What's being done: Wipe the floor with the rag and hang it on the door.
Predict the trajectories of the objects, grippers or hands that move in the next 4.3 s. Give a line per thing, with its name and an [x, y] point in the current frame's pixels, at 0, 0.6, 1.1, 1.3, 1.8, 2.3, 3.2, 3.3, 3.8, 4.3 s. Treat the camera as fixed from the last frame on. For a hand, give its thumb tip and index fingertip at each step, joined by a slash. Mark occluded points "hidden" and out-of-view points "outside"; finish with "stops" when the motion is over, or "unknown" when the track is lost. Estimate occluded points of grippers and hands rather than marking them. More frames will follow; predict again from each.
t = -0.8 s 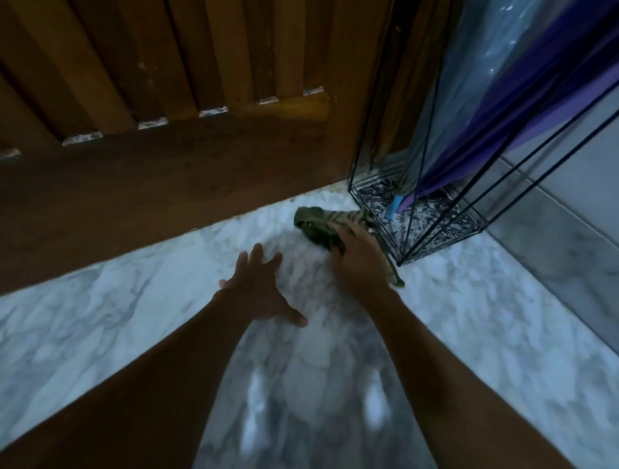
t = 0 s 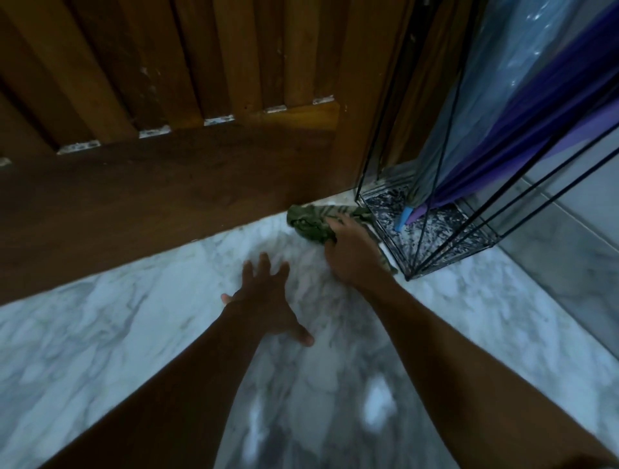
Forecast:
green plaid rag: [329, 224] [318, 227] [397, 305] [462, 283] [397, 331] [389, 258] hidden hidden hidden hidden
left hand: [311, 344]/[287, 259] [311, 342]/[285, 257] [324, 341]/[300, 279] [367, 346]/[341, 289] [379, 358]/[365, 321] [413, 232]/[363, 227] unknown
right hand: [331, 243]/[328, 225] [320, 246]/[318, 228] [408, 337]/[400, 308] [475, 308]/[467, 283] [416, 364]/[404, 333] [442, 248]/[413, 228] unknown

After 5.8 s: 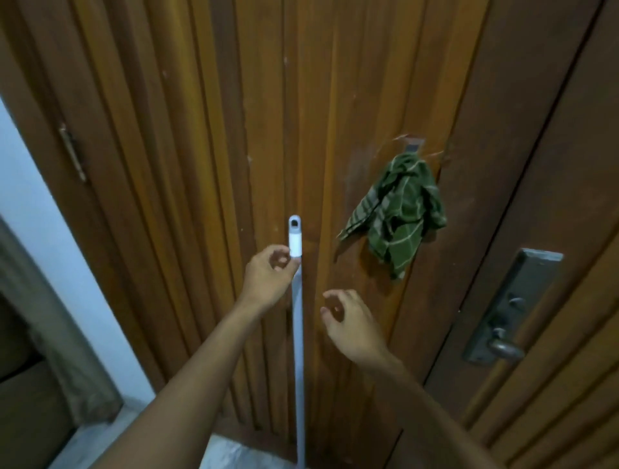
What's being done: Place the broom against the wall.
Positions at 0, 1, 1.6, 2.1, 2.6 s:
broom with grey handle and orange head: [299, 358] [344, 396] outside hidden hidden
left hand: [298, 259]/[293, 254] [380, 324]/[383, 317] unknown
right hand: [322, 308]/[322, 293] [348, 384]/[357, 392] outside unknown

